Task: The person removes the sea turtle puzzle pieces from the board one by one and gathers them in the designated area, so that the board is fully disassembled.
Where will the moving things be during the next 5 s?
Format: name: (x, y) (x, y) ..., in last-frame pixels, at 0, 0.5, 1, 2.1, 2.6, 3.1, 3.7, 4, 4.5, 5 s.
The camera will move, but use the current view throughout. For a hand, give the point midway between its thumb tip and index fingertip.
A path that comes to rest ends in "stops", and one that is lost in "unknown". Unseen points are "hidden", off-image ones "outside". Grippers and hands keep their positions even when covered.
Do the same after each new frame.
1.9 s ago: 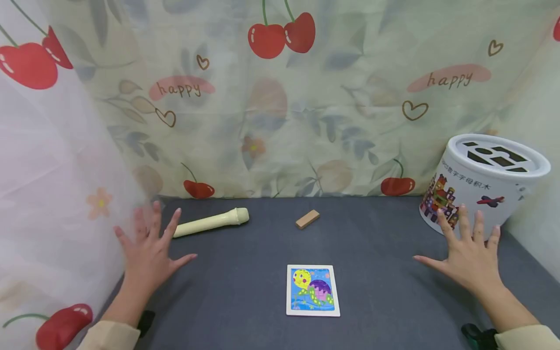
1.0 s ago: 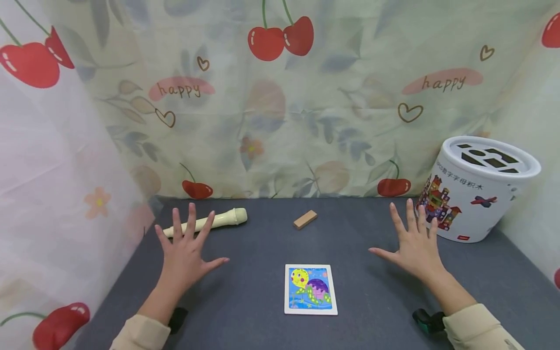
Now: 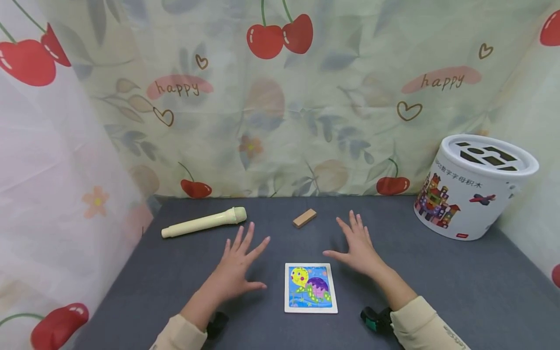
blue and yellow corner puzzle piece with turtle eye: (296, 274) (296, 274) (296, 274) (296, 274) (295, 274) (295, 274) (296, 274) (299, 270) (318, 266) (334, 263)
left hand: (269, 260) (292, 283) (298, 295) stops
right hand: (329, 233) (305, 245) (293, 263) (293, 268) (291, 266) (294, 265) (295, 264) (299, 261) (316, 257) (331, 254)

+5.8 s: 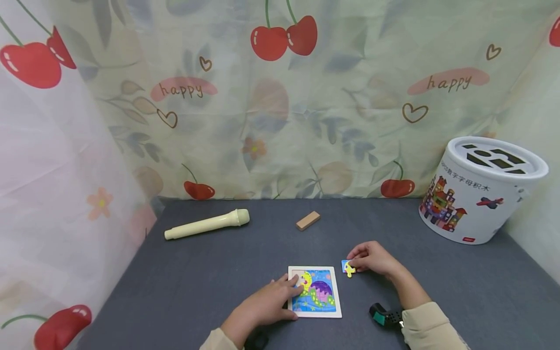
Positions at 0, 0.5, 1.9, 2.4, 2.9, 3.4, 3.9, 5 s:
right hand: (345, 259) (346, 259) (310, 261) (305, 268) (307, 268) (306, 268) (308, 266) (314, 267)

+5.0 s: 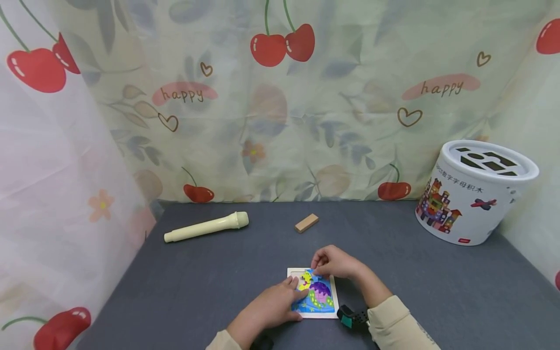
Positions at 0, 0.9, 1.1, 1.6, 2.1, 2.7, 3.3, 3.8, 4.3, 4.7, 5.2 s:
blue and yellow edge puzzle piece with turtle cheek: (311, 275) (330, 268) (341, 265) (357, 265) (365, 266) stops
right hand: (312, 268) (331, 259) (340, 257) (354, 256) (361, 257) (362, 260) (361, 261) (361, 262) (361, 265) (361, 264) (350, 262)

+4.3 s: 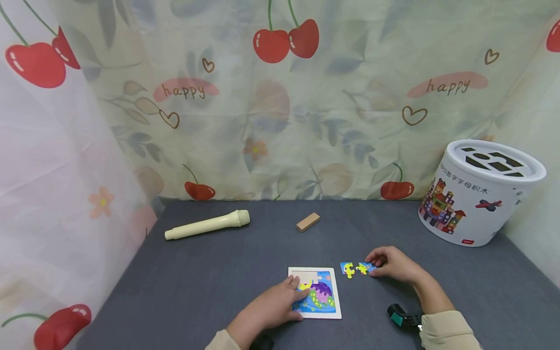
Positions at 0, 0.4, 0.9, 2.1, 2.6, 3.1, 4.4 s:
right hand: (363, 265) (363, 264) (352, 262) (319, 271) (318, 271) (317, 270) (322, 269)

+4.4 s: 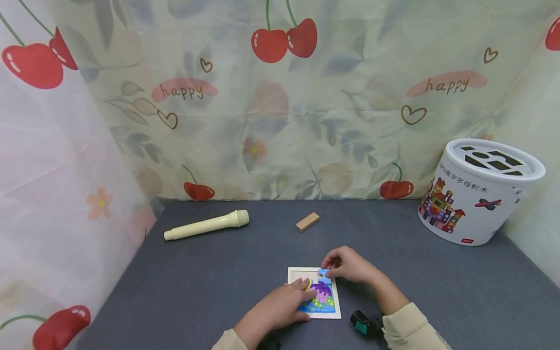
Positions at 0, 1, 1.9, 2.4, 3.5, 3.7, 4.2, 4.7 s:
blue corner puzzle piece with purple tab: (325, 275) (345, 269) (377, 265) (384, 267) stops
right hand: (322, 269) (340, 259) (372, 253) (379, 256) (380, 258) (379, 259) (379, 260) (379, 264)

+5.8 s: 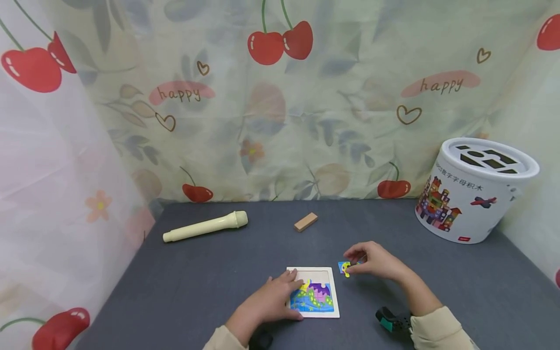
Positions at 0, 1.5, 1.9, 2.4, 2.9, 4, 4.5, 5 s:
blue edge puzzle piece with turtle flipper: (297, 293) (297, 290) (298, 290) (298, 290) (303, 290) (344, 284) (350, 284) (349, 284)
right hand: (342, 260) (298, 284) (298, 282) (298, 281) (303, 279) (340, 273) (346, 273) (349, 277)

